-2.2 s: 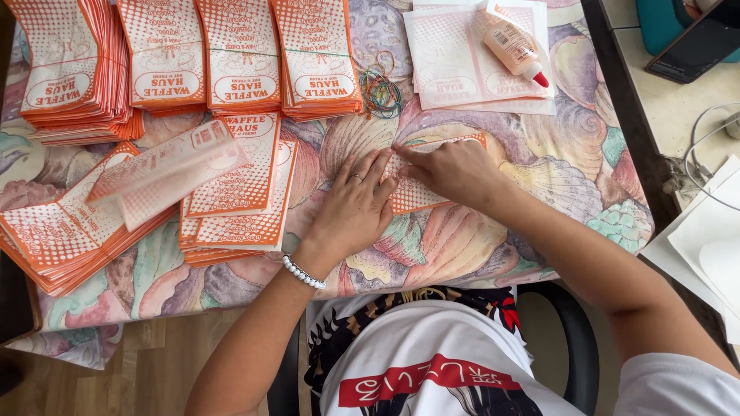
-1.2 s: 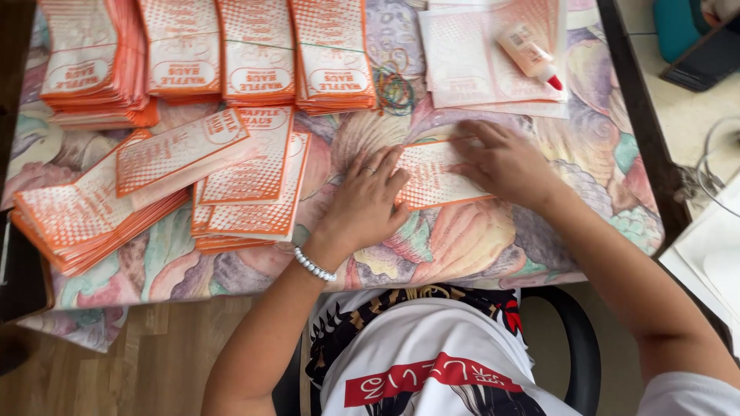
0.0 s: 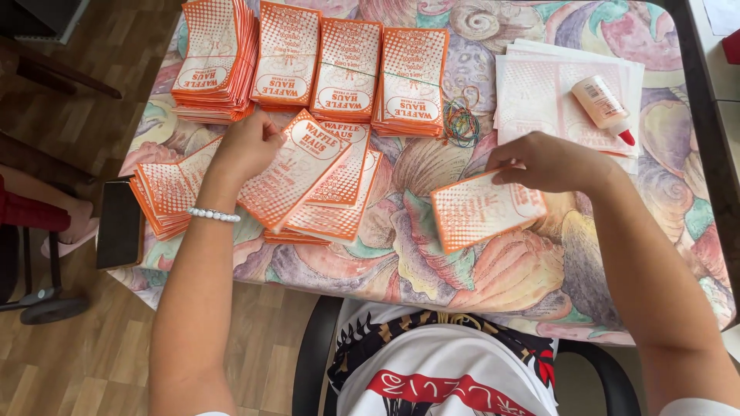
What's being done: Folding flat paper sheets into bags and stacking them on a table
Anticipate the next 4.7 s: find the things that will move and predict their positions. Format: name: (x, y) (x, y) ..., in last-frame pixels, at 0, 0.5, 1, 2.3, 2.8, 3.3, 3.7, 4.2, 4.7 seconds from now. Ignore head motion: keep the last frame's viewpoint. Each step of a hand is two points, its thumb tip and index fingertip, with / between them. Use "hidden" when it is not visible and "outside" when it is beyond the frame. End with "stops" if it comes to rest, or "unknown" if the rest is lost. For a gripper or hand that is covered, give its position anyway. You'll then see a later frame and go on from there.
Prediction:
orange and white paper bag: (488, 209) (346, 182) (351, 185) (342, 185) hidden hidden hidden hidden hidden
orange and white paper bag: (291, 169) (290, 183) (306, 183) hidden hidden hidden hidden hidden hidden
stack of orange and white paper bags: (326, 194) (326, 194) (337, 194) (339, 181) (350, 179) (352, 188) (348, 180) (358, 185) (363, 184)
left hand: (281, 141)/(278, 139) (269, 160)/(271, 166) (314, 161)/(294, 171) (328, 185)/(315, 158) (342, 215)/(312, 159) (359, 222)/(338, 189) (349, 210)/(320, 162) (373, 211)/(332, 176) (347, 218)/(342, 197)
right hand: (493, 182)/(487, 178) (320, 156)/(314, 116) (354, 193)/(386, 147) (352, 199)/(381, 146) (381, 202)/(378, 151) (389, 200)/(383, 156) (384, 198)/(375, 151) (389, 205)/(377, 161) (382, 208)/(373, 175)

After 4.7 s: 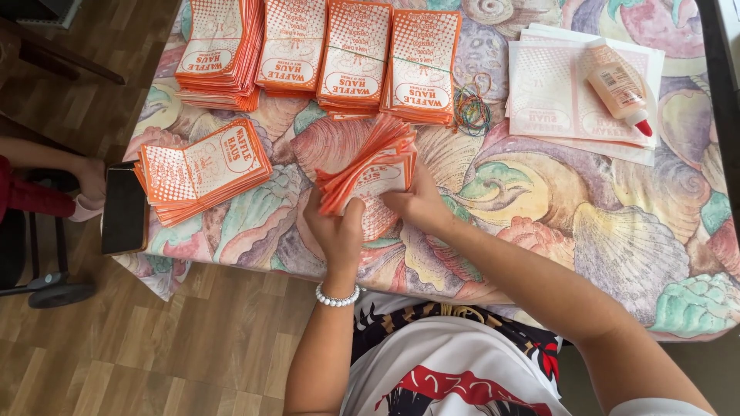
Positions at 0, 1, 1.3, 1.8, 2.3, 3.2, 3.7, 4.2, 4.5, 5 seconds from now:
stack of orange and white paper bags: (370, 173) (426, 190) (431, 188) (434, 171) (430, 182) (432, 184) stops
thin rubber band: hidden hidden hidden hidden hidden hidden hidden (490, 88) (512, 91) (535, 143)
left hand: (354, 207)/(349, 185) (358, 183)/(371, 157) (367, 171)/(379, 163) (485, 206)/(443, 121) (440, 208)/(418, 177) (481, 185)/(441, 173) (447, 196)/(434, 179) (451, 200)/(432, 186) (445, 194)/(433, 185) (482, 212)/(437, 174)
right hand: (389, 198)/(381, 164) (459, 181)/(467, 146) (457, 180)/(456, 155) (463, 183)/(471, 178) (463, 185)/(462, 182) (454, 186)/(463, 175) (516, 175)/(473, 138) (490, 87)/(488, 88) (519, 84)/(519, 83) (563, 130)/(542, 131)

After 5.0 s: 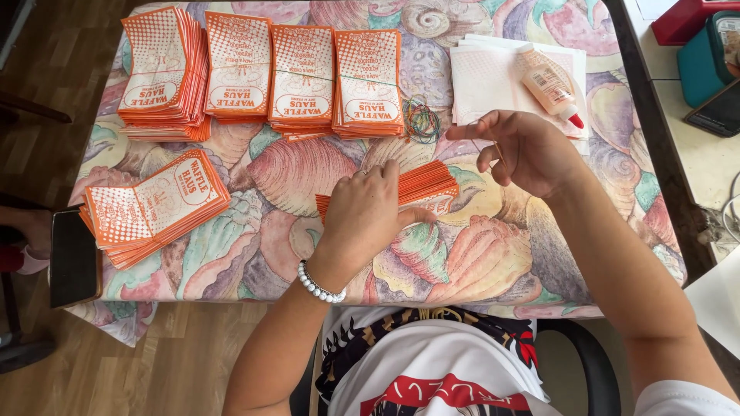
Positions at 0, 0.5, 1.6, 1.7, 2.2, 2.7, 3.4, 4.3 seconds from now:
stack of orange and white paper bags: (390, 198) (390, 200) (399, 196) (389, 193) (355, 195) (354, 196) (362, 199) (358, 188)
thin rubber band: (476, 144) (444, 159) hidden hidden (351, 214) (357, 206) (363, 212) hidden
left hand: (436, 215)/(391, 183) (430, 191)/(395, 187) (379, 183)/(370, 181) (361, 179)/(357, 185) (326, 186)/(326, 197) (320, 191)/(325, 193) (325, 210)/(322, 175) (373, 226)/(326, 189)
right hand: (499, 131)/(481, 133) (440, 224)/(428, 158) (434, 215)/(415, 156) (419, 221)/(398, 165) (365, 238)/(400, 111) (379, 209)/(407, 131) (378, 215)/(373, 186) (361, 170)/(374, 147)

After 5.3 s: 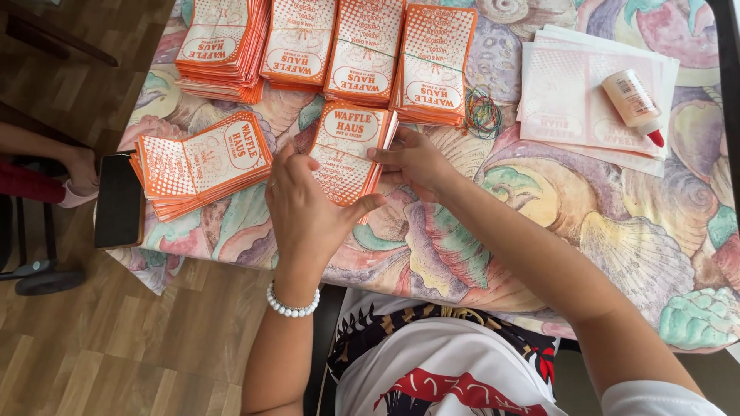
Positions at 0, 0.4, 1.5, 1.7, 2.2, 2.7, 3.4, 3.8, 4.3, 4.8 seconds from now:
left hand: (390, 200)/(314, 163) (368, 202)/(336, 185) (368, 191)/(336, 180) (365, 190)/(335, 183) (373, 198)/(338, 185) (368, 205)/(341, 184) (367, 195)/(368, 194) (367, 185)/(368, 187) (372, 174)/(373, 174) (372, 176)/(372, 181)
right hand: (362, 152)/(369, 135) (403, 143)/(392, 139) (387, 155)/(391, 158) (391, 153)/(385, 155) (383, 150)/(381, 154) (393, 154)/(399, 158) (398, 145)/(399, 147) (381, 159)/(388, 159) (388, 162)/(387, 159) (385, 153)/(390, 153)

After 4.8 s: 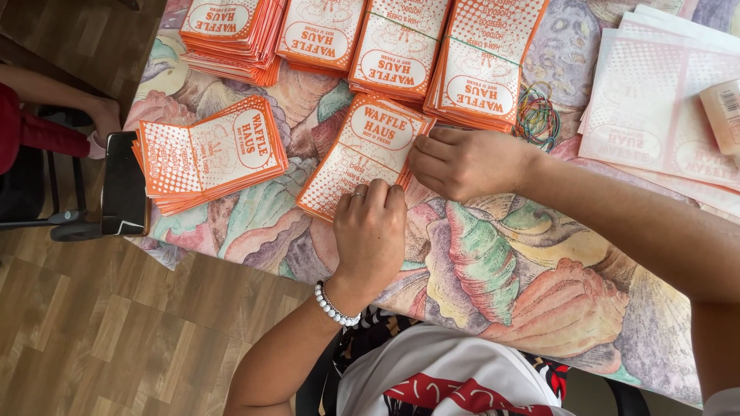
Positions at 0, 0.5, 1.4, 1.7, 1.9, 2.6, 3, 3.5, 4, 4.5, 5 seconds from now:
thin rubber band: (368, 157) (369, 158) (371, 161) (370, 161) (368, 165) (368, 160) (368, 158) (367, 172) stops
left hand: (396, 191)/(395, 197) (405, 220)/(343, 170) (394, 221)/(351, 191) (387, 227)/(349, 193) (379, 233)/(341, 195) (408, 247)/(341, 210) (312, 216)/(290, 194) (338, 210)/(343, 188) (347, 205)/(324, 186) (385, 235)/(339, 200) (412, 249)/(334, 206)
right hand: (414, 167)/(420, 167) (417, 176)/(418, 173) (428, 142)/(386, 114) (426, 157)/(376, 119) (426, 155)/(363, 119) (428, 151)/(375, 99) (416, 184)/(414, 171) (399, 211)/(389, 208) (395, 210)/(399, 199) (334, 151)/(346, 144) (399, 187)/(403, 180)

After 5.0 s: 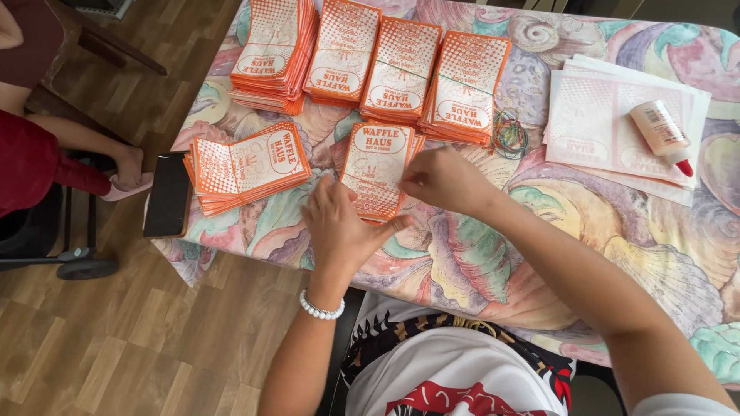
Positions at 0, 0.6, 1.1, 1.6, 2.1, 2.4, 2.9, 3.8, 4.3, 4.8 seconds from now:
stack of orange and white paper bags: (376, 171) (375, 176) (365, 175) stops
flat printed paper sheet: (619, 124) (619, 124) (619, 124) (620, 116) (613, 115) (615, 108) (612, 112) (621, 105) (615, 109) (613, 109)
left hand: (416, 223)/(351, 196) (402, 226)/(356, 182) (392, 227)/(352, 180) (529, 139)/(535, 139) (570, 150)/(584, 110) (588, 119)/(572, 120) (558, 146)/(569, 128) (569, 131)/(569, 131) (568, 133)/(582, 126) (580, 127)/(590, 114)
right hand: (402, 186)/(405, 182) (399, 206)/(405, 201) (476, 176)/(474, 165) (584, 161)/(582, 154) (606, 134)/(623, 118) (611, 131)/(612, 136) (608, 117)/(614, 117) (612, 127)/(606, 122) (611, 130)/(607, 124) (598, 143)/(605, 131)

